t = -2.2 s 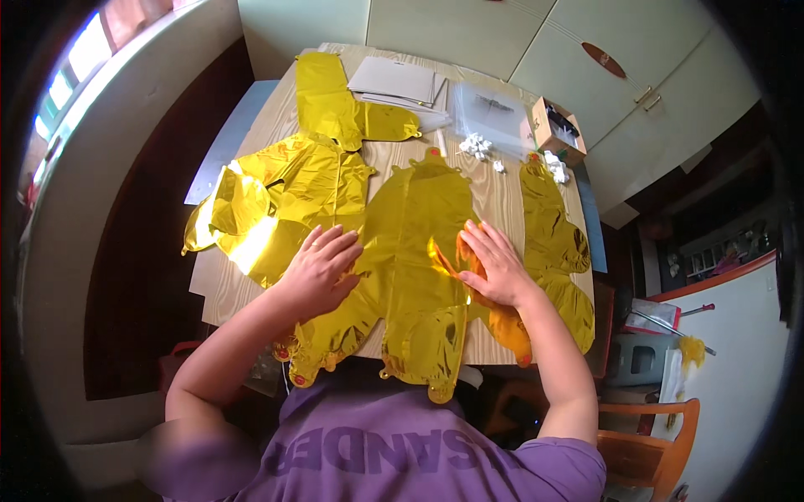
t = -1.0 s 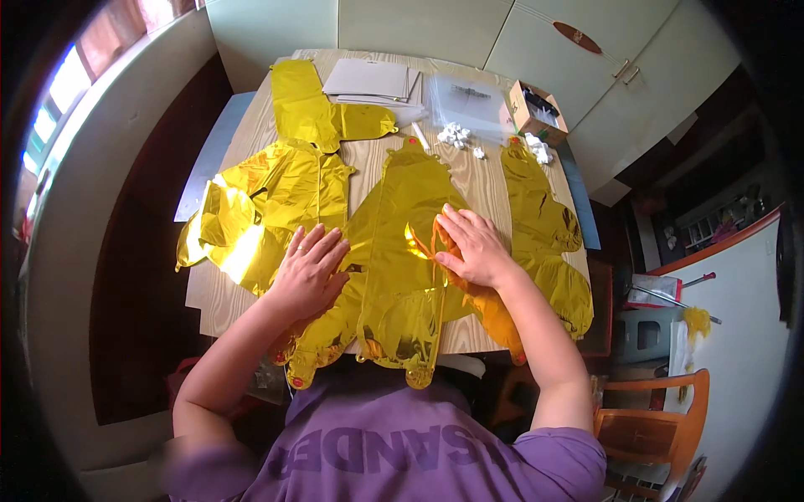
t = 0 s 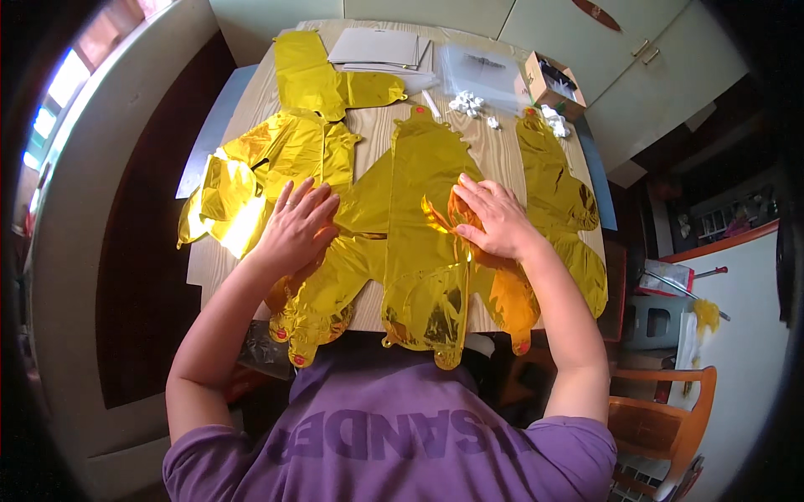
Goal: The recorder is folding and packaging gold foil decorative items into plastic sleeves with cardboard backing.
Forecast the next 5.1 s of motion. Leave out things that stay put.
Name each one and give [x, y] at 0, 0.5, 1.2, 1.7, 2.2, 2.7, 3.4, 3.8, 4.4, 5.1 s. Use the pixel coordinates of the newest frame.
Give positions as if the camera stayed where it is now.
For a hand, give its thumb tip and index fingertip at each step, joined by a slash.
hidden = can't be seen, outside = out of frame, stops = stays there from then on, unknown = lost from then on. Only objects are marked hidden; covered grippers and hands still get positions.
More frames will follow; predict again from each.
left hand: [329, 230]/[335, 196] [419, 251]/[429, 192] [431, 268]/[443, 206] [377, 221]/[381, 183] [364, 245]/[365, 208] [415, 275]/[425, 215] [409, 275]/[423, 217] [402, 266]/[421, 218] [405, 259]/[420, 212] [459, 210]/[474, 182]
right hand: [461, 228]/[459, 186] [459, 228]/[460, 185] [486, 270]/[496, 244] [469, 247]/[477, 215] unknown

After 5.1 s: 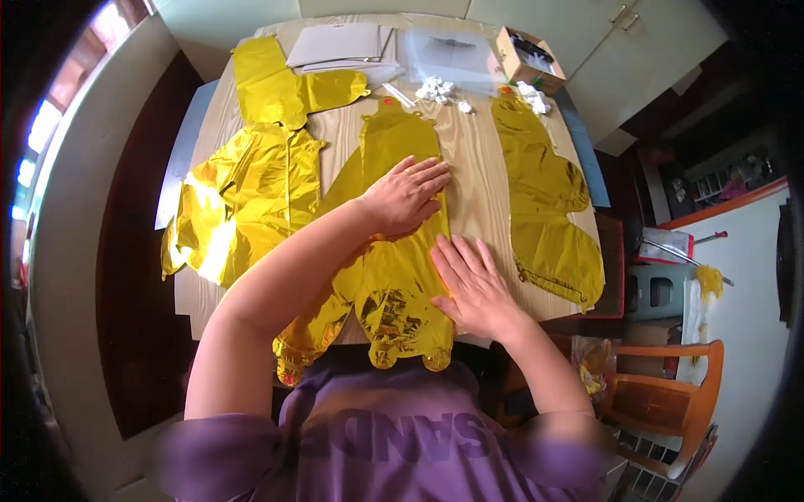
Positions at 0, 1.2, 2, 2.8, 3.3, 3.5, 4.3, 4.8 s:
gold foil letter A balloon: [400, 236] [392, 228] [404, 230] [413, 227] [414, 223] [415, 224] [418, 210] [413, 202]
left hand: [435, 206]/[449, 173] [406, 279]/[414, 221] [361, 253]/[364, 216] [372, 263]/[380, 219] [372, 192]/[373, 157] [369, 180]/[369, 144] [408, 258]/[402, 200] [412, 262]/[406, 205]
right hand: [435, 301]/[437, 249] [444, 311]/[434, 270] [372, 311]/[369, 285] [374, 317]/[373, 283] [373, 318]/[373, 280] [373, 321]/[374, 282] [376, 61]/[386, 55] [346, 70]/[355, 50]

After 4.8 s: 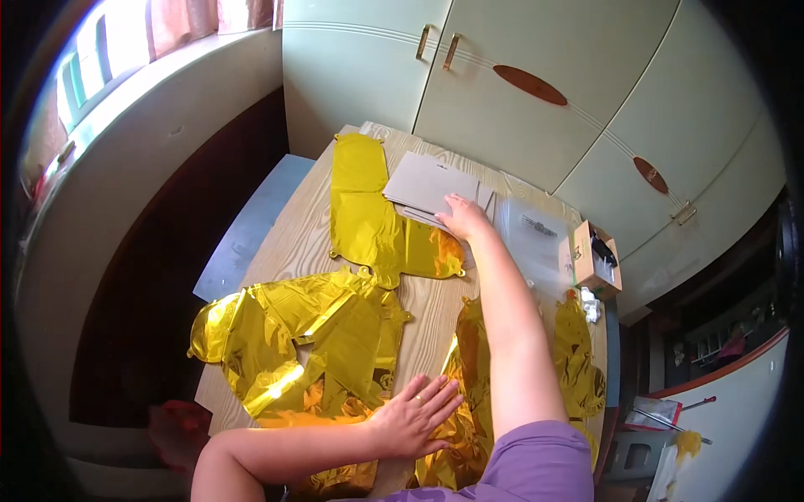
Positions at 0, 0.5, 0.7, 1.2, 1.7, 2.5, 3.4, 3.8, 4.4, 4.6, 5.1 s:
gold foil letter A balloon: [467, 395] [470, 388] [470, 399] [452, 453] [449, 461] [442, 495] [458, 447] [454, 469] [470, 457] [465, 452] [463, 457]
FALL printed cardboard backing card: [431, 186] [428, 190] [452, 182] [486, 424] [478, 435] [465, 472] [465, 466] [458, 491] [479, 487] [474, 483] [466, 487]
left hand: [449, 444]/[460, 395] [447, 441]/[459, 392] [447, 441]/[458, 389] [397, 430]/[413, 397] [403, 446]/[429, 431] [398, 492]/[419, 480] [415, 498]/[444, 481] outside outside outside/[451, 499] outside/[438, 497]
right hand: [435, 218]/[448, 197] [450, 200]/[455, 197] [507, 192]/[501, 184] [482, 443]/[472, 442] [461, 501]/[457, 489] [482, 498]/[481, 490] [482, 479]/[492, 476] outside/[446, 498] [492, 495]/[484, 482] [483, 493]/[476, 480] outside/[483, 501]

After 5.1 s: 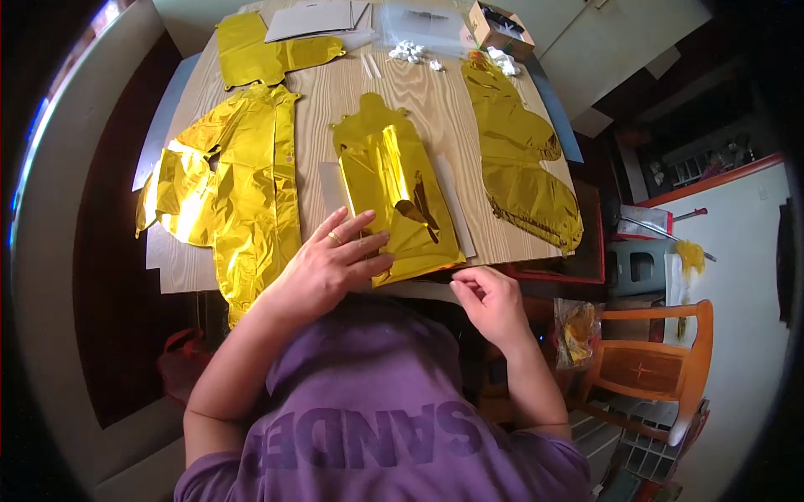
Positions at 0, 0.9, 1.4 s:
left hand: [363, 276]/[389, 260] [330, 266]/[344, 234] [339, 286]/[347, 249]
right hand: [453, 286]/[457, 270] [418, 260]/[417, 238] [420, 262]/[414, 240]

